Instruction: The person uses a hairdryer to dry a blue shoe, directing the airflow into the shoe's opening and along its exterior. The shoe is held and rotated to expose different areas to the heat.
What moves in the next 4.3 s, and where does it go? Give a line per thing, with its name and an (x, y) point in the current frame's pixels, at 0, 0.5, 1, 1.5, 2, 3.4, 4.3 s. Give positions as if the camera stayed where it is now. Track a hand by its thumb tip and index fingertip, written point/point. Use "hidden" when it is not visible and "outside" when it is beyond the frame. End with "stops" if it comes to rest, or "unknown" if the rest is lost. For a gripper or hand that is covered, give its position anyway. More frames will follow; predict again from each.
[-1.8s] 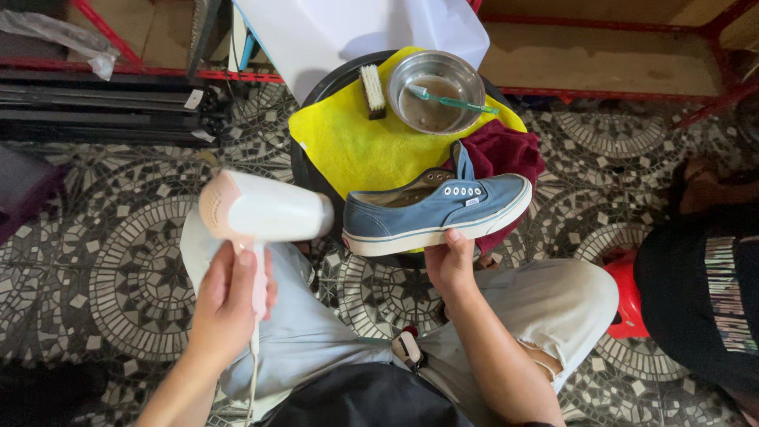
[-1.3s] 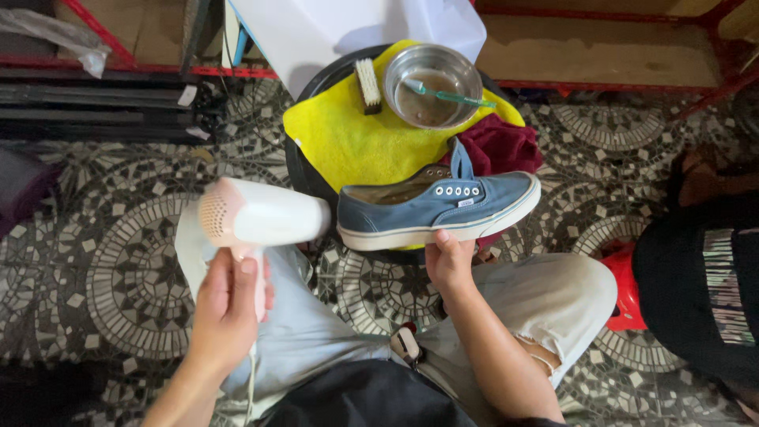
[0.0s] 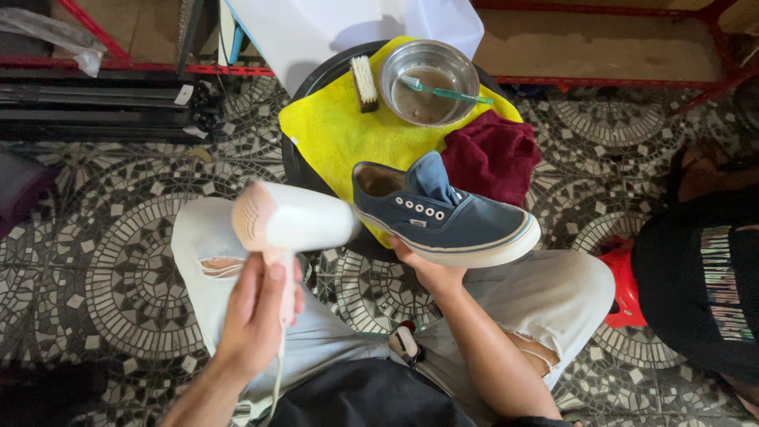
white and pink hair dryer: (292, 222) (297, 224) (304, 223) (309, 229) (309, 228) (291, 247) (289, 255)
blue canvas sneaker: (442, 219) (442, 221) (437, 225) (431, 225) (433, 224) (438, 199) (432, 215)
left hand: (277, 266)/(292, 272) (282, 271)/(302, 270) (285, 266)/(302, 276) (284, 270)/(305, 275) (286, 271)/(307, 267) (267, 287)/(295, 297) (270, 295)/(299, 303)
right hand: (395, 239)/(413, 218) (392, 239)/(403, 213) (391, 240)/(405, 214) (399, 254)/(414, 231) (392, 242)/(411, 217) (447, 219)/(454, 196) (479, 200)/(440, 172)

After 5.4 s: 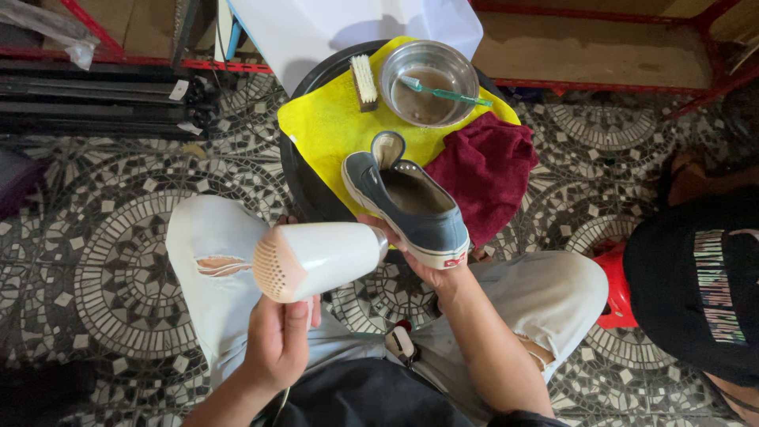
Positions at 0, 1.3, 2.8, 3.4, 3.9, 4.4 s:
white and pink hair dryer: (315, 261) (320, 241) (334, 237) (350, 233) (314, 218) (309, 213)
left hand: (298, 298)/(311, 313) (307, 281)/(322, 285) (324, 283)/(333, 284) (342, 281)/(345, 278) (310, 264)/(318, 266) (305, 260)/(304, 262)
right hand: (410, 209)/(395, 178) (507, 237)/(416, 179) (385, 220)/(403, 203) (392, 222)/(407, 201) (402, 218)/(421, 206) (401, 220)/(420, 206)

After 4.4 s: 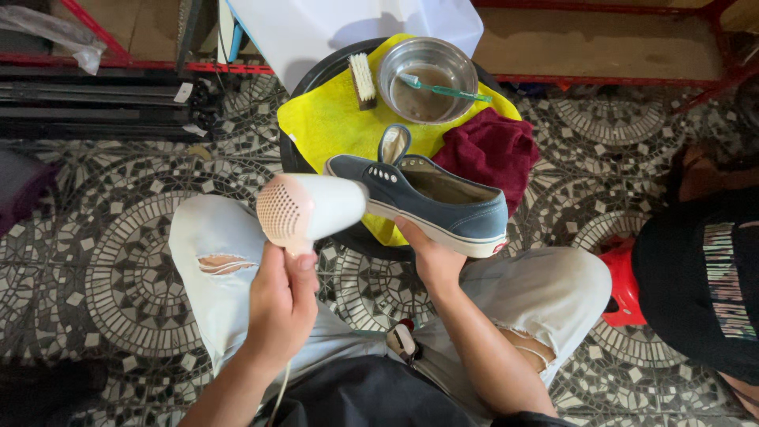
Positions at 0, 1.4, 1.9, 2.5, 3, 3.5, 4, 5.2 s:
white and pink hair dryer: (308, 210) (244, 189) (241, 191) (264, 213) (262, 222) (268, 215) (257, 207) (259, 240)
blue canvas sneaker: (421, 203) (410, 210) (410, 210) (412, 213) (410, 210) (410, 208) (411, 205) (420, 223)
left hand: (304, 257)/(303, 259) (244, 235)/(241, 241) (237, 239)/(233, 240) (239, 252)/(255, 257) (234, 261)/(251, 270) (238, 256)/(248, 266) (230, 255)/(235, 258) (217, 270)/(228, 292)
right hand: (401, 217)/(420, 204) (397, 230)/(413, 215) (397, 235)/(417, 202) (398, 242)/(410, 217) (400, 236)/(415, 214) (398, 234)/(416, 213) (406, 233)/(422, 210) (429, 241)/(433, 209)

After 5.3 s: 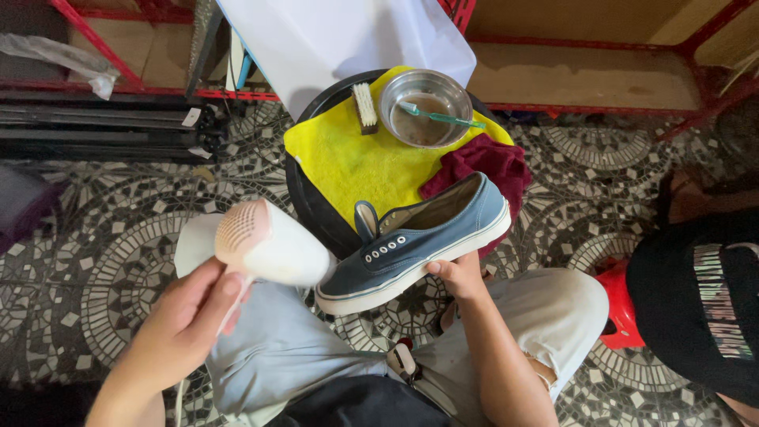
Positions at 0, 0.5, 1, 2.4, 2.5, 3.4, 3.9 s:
white and pink hair dryer: (270, 247) (267, 228) (251, 225) (277, 252) (288, 265) (325, 245) (331, 250)
blue canvas sneaker: (417, 246) (420, 246) (417, 249) (417, 245) (419, 244) (418, 225) (416, 222)
left hand: (234, 280)/(240, 297) (234, 267)/(238, 289) (227, 267)/(227, 277) (242, 279)/(242, 308) (249, 287)/(255, 310) (300, 282)/(314, 287) (312, 288)/(326, 292)
right hand: (430, 262)/(434, 228) (431, 264)/(433, 231) (428, 268)/(430, 238) (423, 268)/(431, 237) (423, 266)/(433, 234) (402, 242)/(415, 222) (398, 240)/(414, 221)

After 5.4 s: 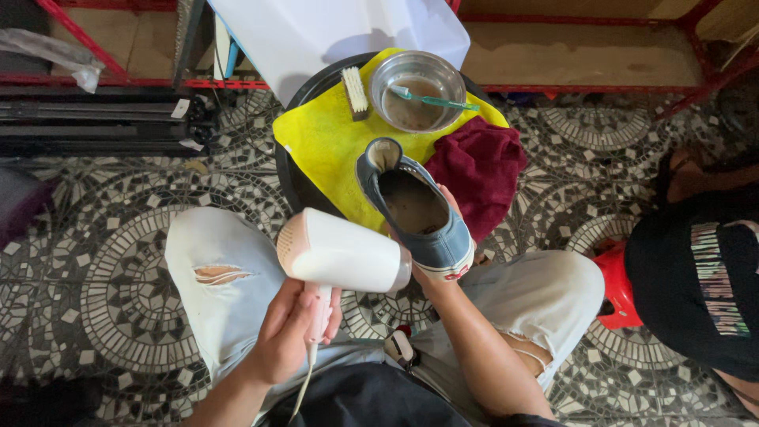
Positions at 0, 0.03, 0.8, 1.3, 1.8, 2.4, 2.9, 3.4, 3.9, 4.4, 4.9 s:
white and pink hair dryer: (338, 255) (338, 255) (266, 208) (253, 207) (249, 206) (290, 228) (285, 232) (272, 231) (277, 243) (260, 232) (276, 239)
blue canvas sneaker: (415, 211) (415, 210) (415, 216) (410, 217) (408, 217) (409, 216) (416, 211) (420, 204) (427, 188) (422, 195) (428, 214)
left hand: (311, 293)/(332, 282) (311, 292)/(332, 281) (263, 249)/(280, 254) (250, 250)/(264, 256) (248, 250)/(260, 257) (264, 266)/(279, 268) (259, 268)/(274, 270) (246, 271)/(264, 272) (246, 288)/(264, 287) (243, 277)/(263, 275) (253, 279)/(268, 287)
right hand: (393, 230)/(423, 196) (394, 229)/(427, 194) (442, 223)/(440, 195) (430, 228)/(434, 203) (413, 231)/(425, 209) (397, 237)/(416, 216) (406, 234)/(426, 218) (427, 226)/(445, 203) (468, 196)/(445, 172) (462, 199)/(440, 175) (465, 214)/(438, 192)

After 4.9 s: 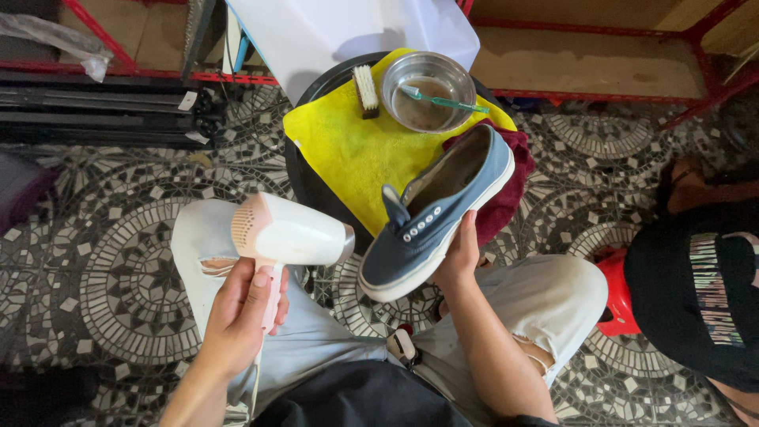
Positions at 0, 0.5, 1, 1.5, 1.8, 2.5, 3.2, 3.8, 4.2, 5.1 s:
white and pink hair dryer: (288, 234) (313, 250) (320, 253) (333, 273) (322, 269) (280, 233) (296, 239) (256, 210) (267, 215) (256, 208)
blue canvas sneaker: (436, 215) (443, 222) (439, 225) (431, 229) (425, 241) (419, 246) (423, 245) (422, 249) stops
left hand: (265, 273)/(279, 281) (288, 286)/(298, 298) (293, 288)/(297, 296) (302, 299)/(305, 303) (290, 292)/(292, 308) (268, 284)/(257, 269) (268, 276)/(278, 281) (256, 260)/(244, 257) (259, 263)/(258, 264) (249, 251)/(250, 252)
right hand: (473, 215)/(447, 193) (478, 219)/(453, 202) (474, 218)/(450, 214) (465, 216)/(443, 218) (444, 222)/(387, 216) (424, 225)/(372, 226) (432, 247)/(390, 249) (431, 249)/(390, 254) (431, 252)/(389, 259) (419, 230)/(373, 244)

